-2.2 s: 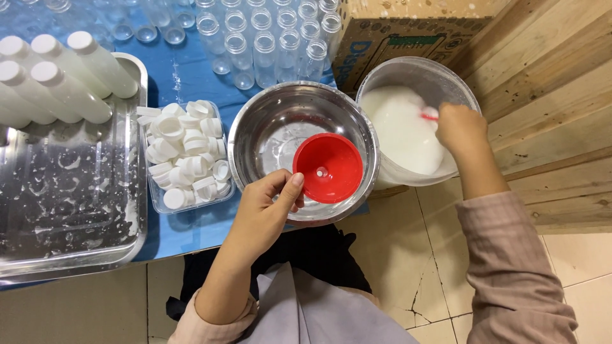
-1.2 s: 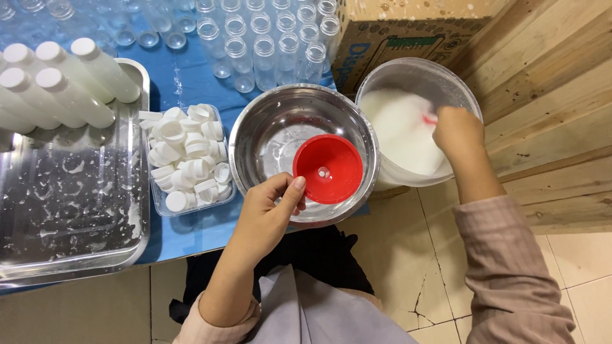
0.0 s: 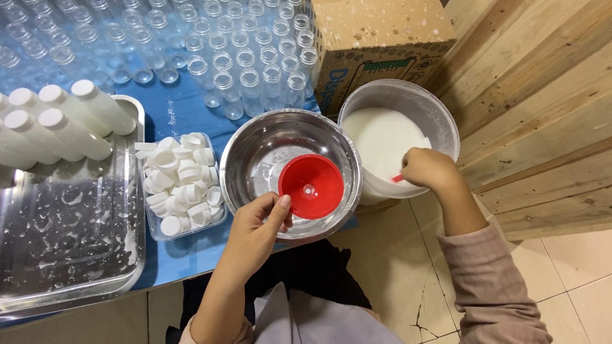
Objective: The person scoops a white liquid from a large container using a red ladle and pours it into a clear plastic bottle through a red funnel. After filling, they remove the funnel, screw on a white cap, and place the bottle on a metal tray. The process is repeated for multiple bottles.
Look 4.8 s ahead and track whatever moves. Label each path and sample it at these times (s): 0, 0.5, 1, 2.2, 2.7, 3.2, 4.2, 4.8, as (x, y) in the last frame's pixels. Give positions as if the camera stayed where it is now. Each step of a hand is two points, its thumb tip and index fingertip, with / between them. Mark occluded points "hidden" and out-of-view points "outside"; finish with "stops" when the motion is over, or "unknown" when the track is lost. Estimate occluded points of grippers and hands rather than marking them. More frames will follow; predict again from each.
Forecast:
red ladle: (398, 178) (389, 111) (390, 178) (370, 157) (414, 134) (415, 142) (430, 146) (370, 201)
red funnel: (312, 186) (309, 186) (308, 188) (308, 190) (306, 194) (307, 195) (309, 193) (312, 199)
left hand: (288, 195)/(292, 221) (289, 197)/(292, 222) (286, 202)/(287, 225) (285, 203)/(286, 229) (281, 205)/(284, 227) (280, 204)/(282, 229) (281, 202)/(283, 227) (290, 197)/(292, 224)
right hand: (406, 174)/(409, 176) (406, 123)/(405, 121) (407, 170)/(401, 181) (381, 154)/(381, 163) (431, 150)/(424, 147) (429, 144)/(424, 137) (462, 142)/(461, 150) (404, 219)/(405, 213)

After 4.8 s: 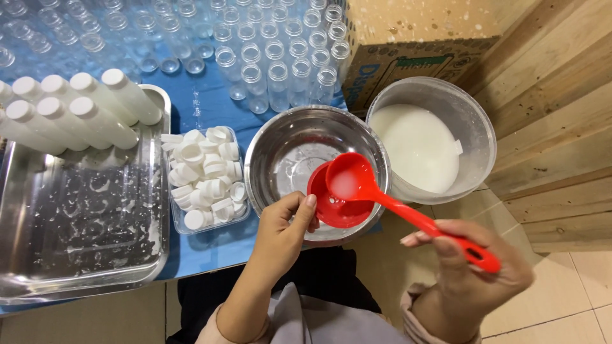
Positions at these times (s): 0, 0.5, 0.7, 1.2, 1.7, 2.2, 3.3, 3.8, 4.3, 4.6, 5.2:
red ladle: (400, 208) (369, 226) (379, 223) (453, 155) (443, 153) (459, 165) (433, 188) (437, 135) (454, 143) (460, 155) (384, 208)
right hand: (437, 230)/(437, 223) (391, 269)/(390, 256) (407, 283)/(404, 269) (458, 157)/(461, 154) (450, 149)/(447, 151) (505, 164)/(491, 171) (472, 249)/(472, 228) (447, 133)/(446, 131) (485, 133)/(477, 140) (521, 150)/(490, 159) (408, 237)/(406, 224)

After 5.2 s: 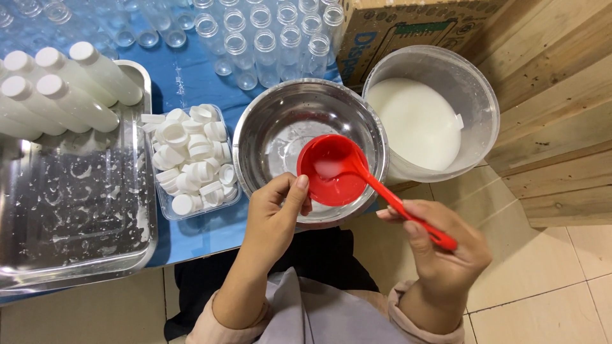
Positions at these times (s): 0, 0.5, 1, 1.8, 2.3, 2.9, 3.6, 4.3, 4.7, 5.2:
red ladle: (381, 189) (465, 156) (448, 113) (471, 136) (399, 186) (370, 201) (454, 118) (477, 130) (441, 168) (383, 188)
right hand: (406, 219)/(404, 205) (501, 206)/(491, 192) (459, 109)/(450, 110) (522, 132)/(500, 138) (449, 208)/(438, 194) (400, 243)/(398, 230) (462, 119)/(460, 114) (519, 131)/(509, 130) (503, 187)/(493, 170) (417, 222)/(416, 203)

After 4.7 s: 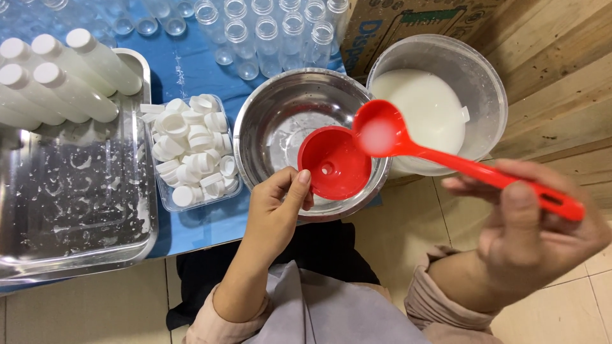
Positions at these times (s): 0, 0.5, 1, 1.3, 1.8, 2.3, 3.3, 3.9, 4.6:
red ladle: (447, 161) (387, 181) (472, 133) (443, 117) (445, 119) (476, 133) (400, 193) (438, 116) (471, 116)
right hand: (513, 180)/(502, 164) (421, 216)/(421, 197) (504, 166)/(507, 153) (461, 120)/(457, 114) (462, 116)/(459, 114) (523, 142)/(516, 137) (431, 255)/(432, 241) (449, 113)/(451, 110) (502, 110)/(498, 112)

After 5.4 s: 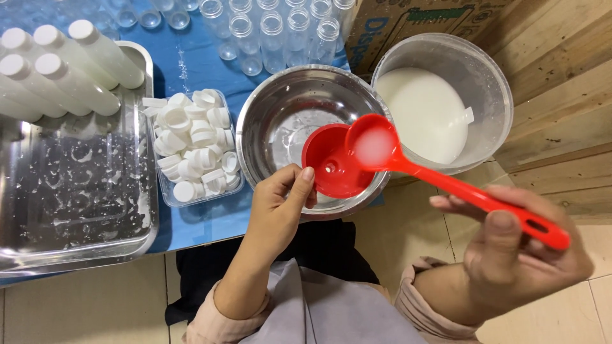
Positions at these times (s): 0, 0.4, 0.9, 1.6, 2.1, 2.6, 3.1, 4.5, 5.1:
red ladle: (440, 182) (389, 183) (393, 187) (443, 112) (458, 115) (485, 133) (396, 179) (457, 117) (477, 122)
right hand: (504, 208)/(494, 190) (420, 217)/(426, 201) (431, 246)/(432, 229) (456, 106)/(457, 105) (485, 109)/(482, 110) (553, 141)/(541, 138) (433, 213)/(438, 200) (471, 116)/(467, 114) (504, 117)/(502, 118)

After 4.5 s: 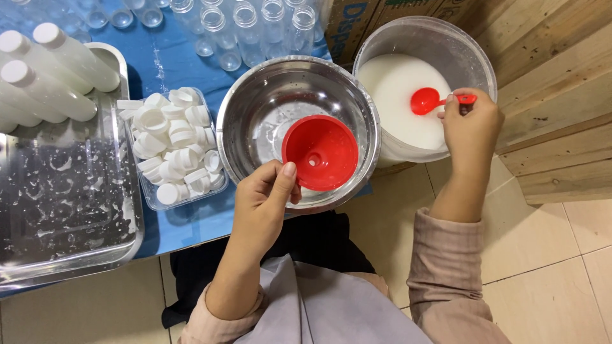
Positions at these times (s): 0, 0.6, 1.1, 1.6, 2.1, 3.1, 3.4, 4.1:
red ladle: (441, 101) (460, 106) (443, 125) (376, 171) (369, 175) (432, 94) (437, 96) (457, 105)
right hand: (454, 99)/(450, 98) (486, 98)/(484, 99) (507, 125)/(488, 124) (414, 193)/(419, 179) (392, 210)/(395, 196) (446, 88)/(442, 88) (453, 90)/(444, 92) (511, 101)/(501, 102)

